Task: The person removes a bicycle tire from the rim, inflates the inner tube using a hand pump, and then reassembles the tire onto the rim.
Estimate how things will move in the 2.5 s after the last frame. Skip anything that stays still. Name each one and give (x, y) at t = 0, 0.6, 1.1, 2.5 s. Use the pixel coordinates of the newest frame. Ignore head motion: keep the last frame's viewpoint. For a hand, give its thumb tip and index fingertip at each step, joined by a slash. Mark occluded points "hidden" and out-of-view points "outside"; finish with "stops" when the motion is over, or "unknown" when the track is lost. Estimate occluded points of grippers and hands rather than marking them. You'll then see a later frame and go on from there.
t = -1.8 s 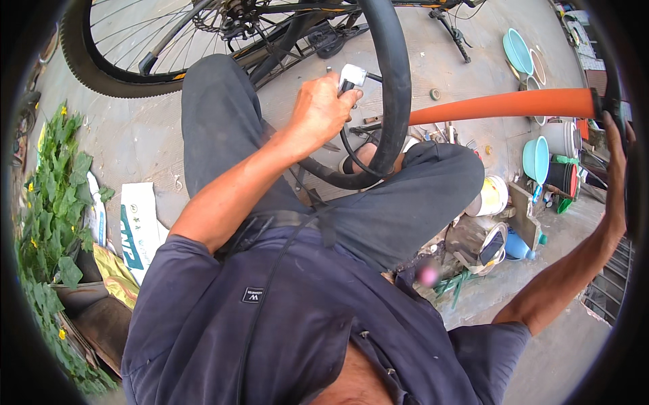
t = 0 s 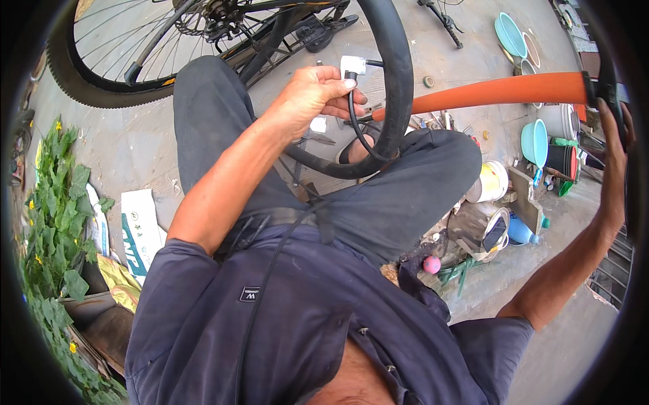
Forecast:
orange hand pump with black handle and hose: (492, 92) (427, 84) (432, 78) (433, 82)
left hand: (353, 78)/(356, 87) (345, 47)/(354, 77) (348, 58)/(349, 84) (362, 63)/(357, 86)

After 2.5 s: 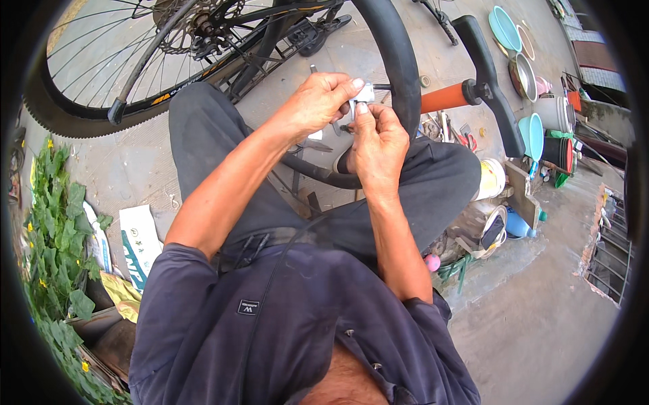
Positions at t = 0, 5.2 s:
orange hand pump with black handle and hose: (438, 99) (479, 98)
left hand: (364, 79)/(358, 102) (350, 74)/(351, 91)

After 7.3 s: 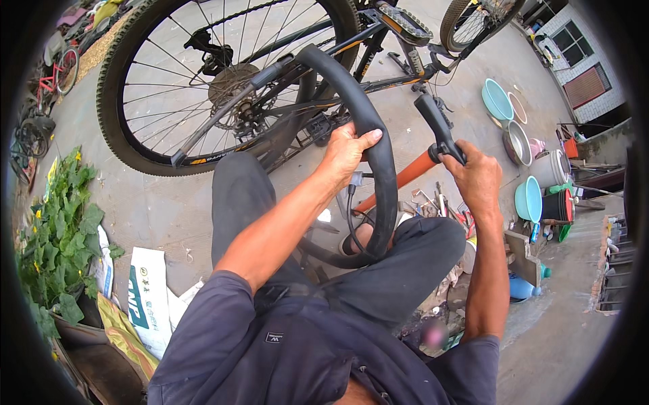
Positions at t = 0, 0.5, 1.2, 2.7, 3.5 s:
orange hand pump with black handle and hose: (411, 172) (478, 172) (417, 175) (391, 182) (388, 182)
black bicycle inner tube: (383, 170) (390, 160) (397, 164) (407, 148) (406, 158)
left hand: (381, 131)/(379, 130) (384, 108)/(385, 113) (374, 191)/(352, 172) (324, 172)/(322, 175) (320, 312)/(333, 303)
right hand: (446, 158)/(458, 146) (580, 154)/(592, 141) (439, 172)/(457, 144) (393, 152)/(402, 148) (424, 164)/(433, 158)

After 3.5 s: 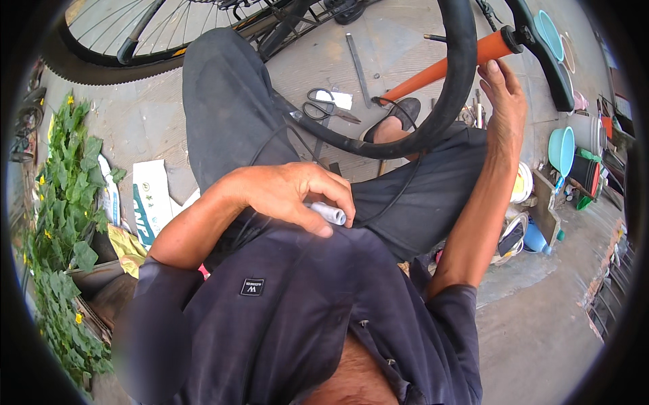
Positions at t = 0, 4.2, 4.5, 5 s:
orange hand pump with black handle and hose: (441, 70) hidden (498, 337) (474, 293)
left hand: (328, 240)/(348, 226) (466, 274)/(467, 263) (473, 227)/(470, 225) (473, 218)/(469, 216)

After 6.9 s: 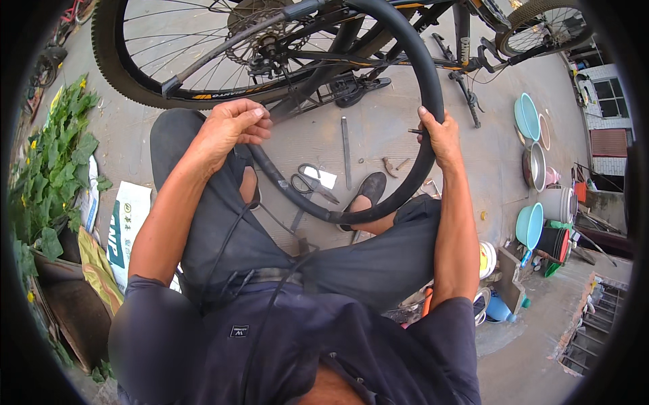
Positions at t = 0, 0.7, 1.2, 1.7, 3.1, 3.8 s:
black bicycle inner tube: (432, 111) (486, 133) (129, 171) (96, 204) (122, 232) (134, 226)
left hand: (262, 109)/(267, 115) (360, 251)/(370, 207) (68, 206)/(122, 112) unknown
right hand: (420, 107)/(424, 114) (485, 81)/(442, 75) (281, 106)/(276, 87) (199, 205)/(194, 186) (193, 208)/(177, 171) (219, 198)/(202, 168)

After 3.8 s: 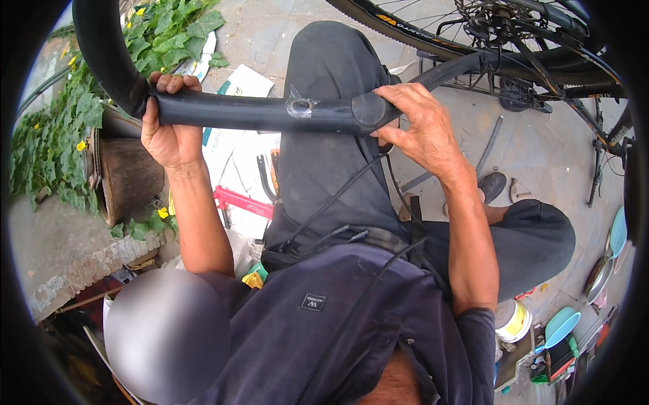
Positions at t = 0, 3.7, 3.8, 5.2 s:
black bicycle inner tube: (253, 113) (237, 88) (240, 87) (263, 72)
left hand: (147, 109)/(151, 78) (124, 25)/(168, 1) (140, 27)/(179, 8) (72, 61)/(83, 45)
right hand: (382, 133)/(380, 92) (316, 148)/(333, 108) (316, 147)/(333, 107) (398, 86)/(398, 63)

